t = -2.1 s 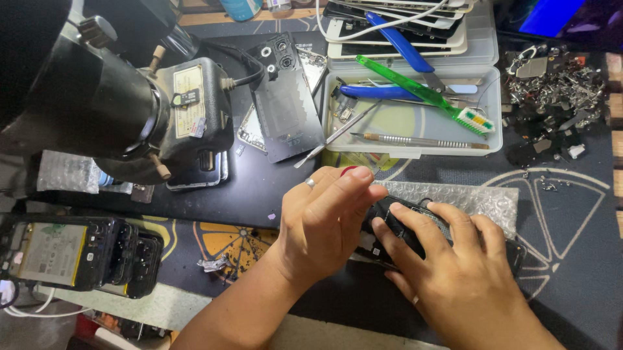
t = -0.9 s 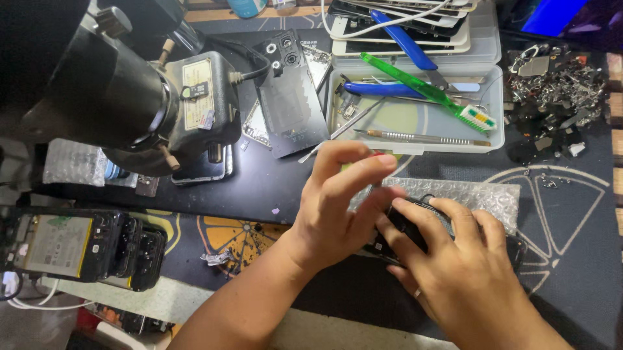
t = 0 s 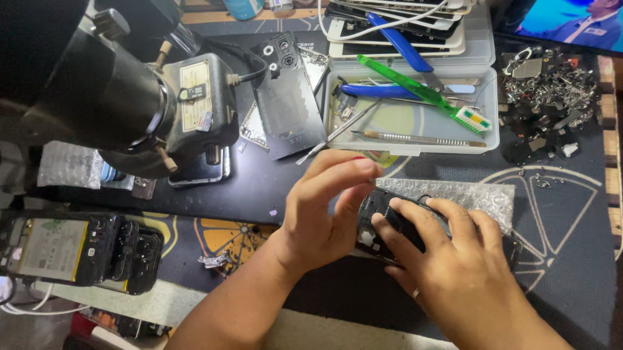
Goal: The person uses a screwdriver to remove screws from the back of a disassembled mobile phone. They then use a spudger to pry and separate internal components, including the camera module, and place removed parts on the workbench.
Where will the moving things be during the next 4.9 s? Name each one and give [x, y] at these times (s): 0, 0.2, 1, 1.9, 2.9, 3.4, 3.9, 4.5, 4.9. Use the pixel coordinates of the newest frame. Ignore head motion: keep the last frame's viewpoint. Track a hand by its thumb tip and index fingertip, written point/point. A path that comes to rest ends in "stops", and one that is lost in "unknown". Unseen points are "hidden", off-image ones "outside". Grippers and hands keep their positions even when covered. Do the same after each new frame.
small red-capped screwdriver: [366, 167] [362, 167] hidden [368, 180] hidden hidden [363, 178] [360, 178] hidden
left hand: [366, 180]/[357, 165] [363, 178]/[355, 161] [388, 187]/[371, 166] [388, 182]/[359, 162] [386, 184]/[373, 160] [382, 182]/[371, 159] [382, 178]/[355, 151] [376, 176]/[350, 155] [377, 179]/[370, 155]

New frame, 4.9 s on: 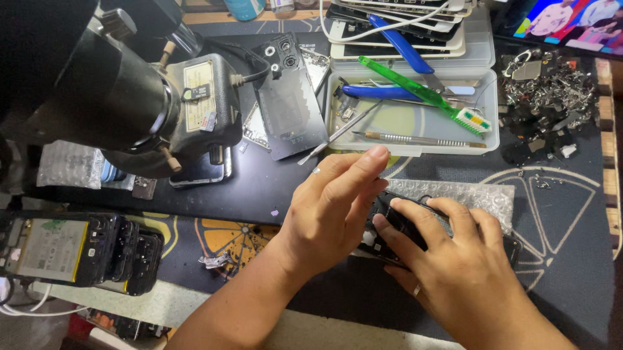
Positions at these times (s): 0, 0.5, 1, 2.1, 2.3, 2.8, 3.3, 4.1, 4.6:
small red-capped screwdriver: hidden hidden hidden [368, 174] [369, 176] [370, 181] [385, 181] hidden hidden
left hand: [379, 178]/[374, 153] [381, 180]/[375, 156] [369, 186]/[370, 166] [374, 184]/[353, 157] [370, 193]/[370, 164] [378, 204]/[390, 176] [382, 206]/[400, 176] [376, 199]/[396, 172] [377, 188]/[385, 160]

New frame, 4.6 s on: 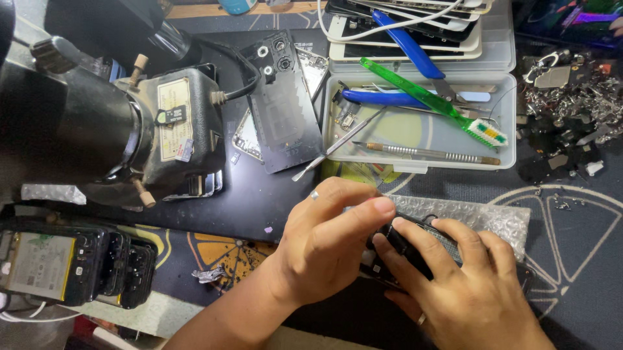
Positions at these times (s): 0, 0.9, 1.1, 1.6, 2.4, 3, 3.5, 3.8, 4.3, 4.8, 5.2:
left hand: [375, 216]/[383, 197] [367, 229]/[337, 220] [368, 227]/[338, 221] [367, 223]/[344, 213] [376, 229]/[355, 213] [377, 231]/[352, 218] [376, 232]/[353, 219] [374, 231]/[357, 217] [376, 229]/[352, 218] [374, 230]/[351, 221] [377, 230]/[354, 222]
right hand: [390, 291]/[385, 245] [391, 297]/[392, 238] [469, 253]/[474, 227] [611, 207]/[600, 197] [594, 198]/[580, 182] [598, 198]/[582, 188] outside/[606, 186] [611, 195]/[584, 186] outside/[596, 197] [622, 192]/[583, 177] outside/[589, 176]

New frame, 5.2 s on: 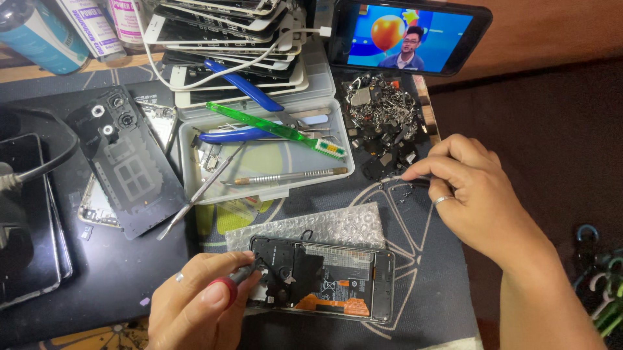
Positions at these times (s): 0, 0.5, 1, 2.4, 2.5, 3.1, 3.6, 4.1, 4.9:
small red-capped screwdriver: [237, 276] [238, 277] [240, 278] [246, 280] [244, 279] [244, 277] [253, 276] stops
left hand: [260, 276]/[220, 281] [256, 275]/[220, 279] [257, 276]/[224, 280] [255, 281]/[232, 285] [256, 282]/[230, 288] [250, 280]/[233, 286] [253, 290]/[259, 280] [256, 290]/[260, 279] [249, 287]/[256, 280]
right hand: [436, 188]/[409, 180] [434, 182]/[416, 182] [408, 194]/[404, 185] [424, 157]/[429, 148] [424, 137]/[425, 123] [403, 135]/[403, 119] [378, 130]/[386, 119] [380, 121]/[387, 118] [405, 150]/[407, 143]

